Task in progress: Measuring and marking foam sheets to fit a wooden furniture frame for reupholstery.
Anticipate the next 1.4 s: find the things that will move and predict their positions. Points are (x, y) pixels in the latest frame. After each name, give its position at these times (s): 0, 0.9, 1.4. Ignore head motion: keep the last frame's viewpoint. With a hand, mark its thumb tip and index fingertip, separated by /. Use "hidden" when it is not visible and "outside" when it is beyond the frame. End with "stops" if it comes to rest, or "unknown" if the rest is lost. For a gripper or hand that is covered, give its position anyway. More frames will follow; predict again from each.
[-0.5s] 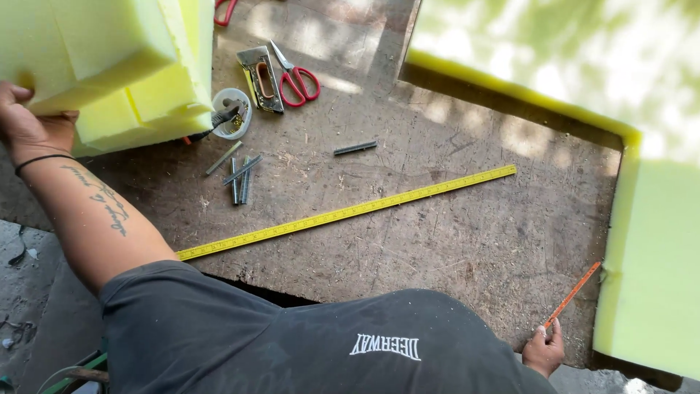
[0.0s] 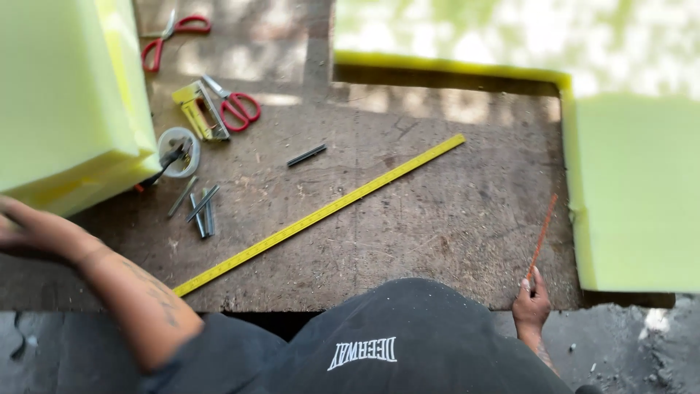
long yellow ruler: (317, 217) (319, 229) (254, 171)
thin orange hacksaw blade: (541, 238) (531, 217) (476, 199)
right hand: (527, 278)/(536, 266) (541, 261)/(544, 249) (494, 243)/(494, 230)

